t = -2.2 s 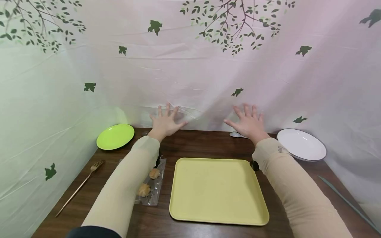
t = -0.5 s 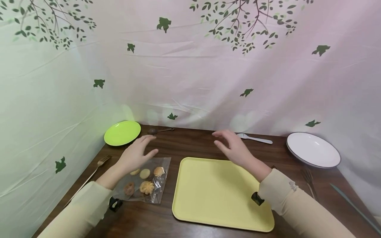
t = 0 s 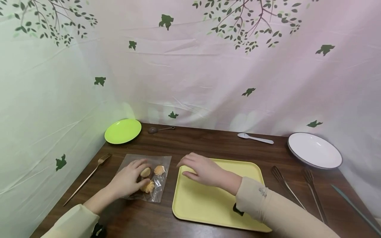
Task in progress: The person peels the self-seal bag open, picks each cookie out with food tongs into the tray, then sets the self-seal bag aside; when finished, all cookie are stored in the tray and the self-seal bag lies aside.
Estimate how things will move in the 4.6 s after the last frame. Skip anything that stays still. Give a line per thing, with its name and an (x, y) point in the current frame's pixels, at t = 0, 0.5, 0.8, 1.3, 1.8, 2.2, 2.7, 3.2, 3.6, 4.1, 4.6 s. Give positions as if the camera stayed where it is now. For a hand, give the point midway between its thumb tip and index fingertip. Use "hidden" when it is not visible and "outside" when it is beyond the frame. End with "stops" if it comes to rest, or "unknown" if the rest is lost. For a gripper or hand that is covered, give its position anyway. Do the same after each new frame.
left hand: (152, 174) (155, 182) stops
right hand: (182, 172) (160, 198) (157, 201) (156, 202) (154, 196) (155, 196) (157, 196) (150, 194) (151, 197) (154, 200) (149, 197)

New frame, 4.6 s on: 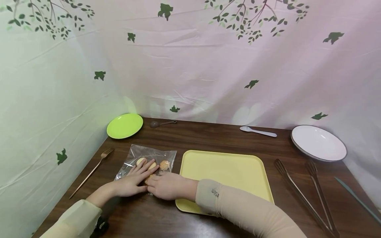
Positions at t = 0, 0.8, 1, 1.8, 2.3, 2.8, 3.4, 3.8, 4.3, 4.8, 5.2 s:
left hand: (156, 178) (156, 178) (156, 178) (158, 178) (158, 176) (158, 173) (159, 174) (158, 174) (156, 173) (155, 171) (153, 167)
right hand: (151, 192) (168, 184) (165, 183) (175, 181) (171, 170) (167, 167) (178, 165) (171, 160) (177, 156) (178, 176) (178, 183)

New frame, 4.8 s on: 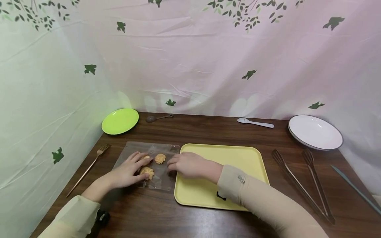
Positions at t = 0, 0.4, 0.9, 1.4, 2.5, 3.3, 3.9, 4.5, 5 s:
metal food tongs: (305, 180) (305, 180) (305, 180) (305, 180) (305, 180) (305, 180) (305, 180) (307, 181) (282, 157)
left hand: (152, 167) (150, 163) (149, 163) (145, 160) (142, 161) (144, 159) stops
right hand: (175, 171) (175, 178) (173, 180) (173, 181) (173, 181) (242, 157) (311, 167) (321, 188) (295, 165)

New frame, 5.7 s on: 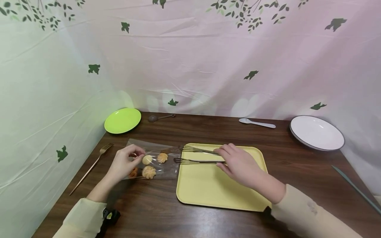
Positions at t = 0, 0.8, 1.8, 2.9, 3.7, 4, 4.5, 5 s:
metal food tongs: (208, 157) (191, 157) (187, 158) (196, 158) (224, 157) (215, 157) (192, 162) (179, 164)
golden swirl cookie: (163, 158) (163, 158) (163, 157) (171, 157) (199, 153) stops
right hand: (219, 159) (198, 158) (193, 160) (205, 161) (233, 161) (223, 161) (199, 164) (186, 166)

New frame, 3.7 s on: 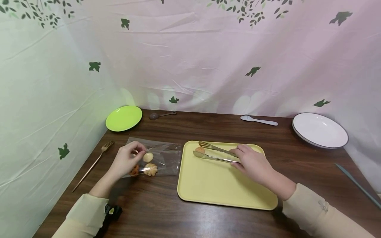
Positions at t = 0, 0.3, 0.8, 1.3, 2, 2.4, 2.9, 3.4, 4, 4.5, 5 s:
metal food tongs: (224, 155) (216, 155) (193, 160) (180, 162) (177, 164) (182, 161) (180, 163) (185, 162) (187, 161) (193, 161) (194, 159)
golden flower-shaped cookie: (151, 169) (151, 169) (151, 169) (151, 169) (152, 167) (156, 163) (155, 163) (158, 163) (161, 162) (168, 162) (169, 160)
right hand: (234, 159) (225, 159) (200, 162) (187, 164) (187, 165) (191, 164) (190, 165) (192, 164) (194, 163) (200, 163) (201, 162)

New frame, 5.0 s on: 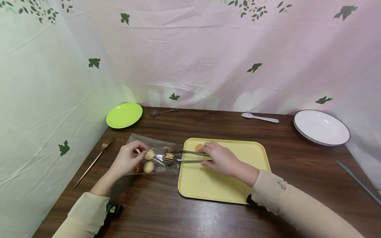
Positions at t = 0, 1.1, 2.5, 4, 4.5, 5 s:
metal food tongs: (195, 157) (226, 164) (184, 153) (193, 155) (228, 153) (246, 155)
golden flower-shaped cookie: (170, 157) (200, 163) stops
pale round cookie: (149, 155) (149, 155) (149, 155) (167, 155) (200, 149) (220, 149)
right hand: (202, 159) (238, 168) (191, 155) (202, 157) (239, 157) (258, 160)

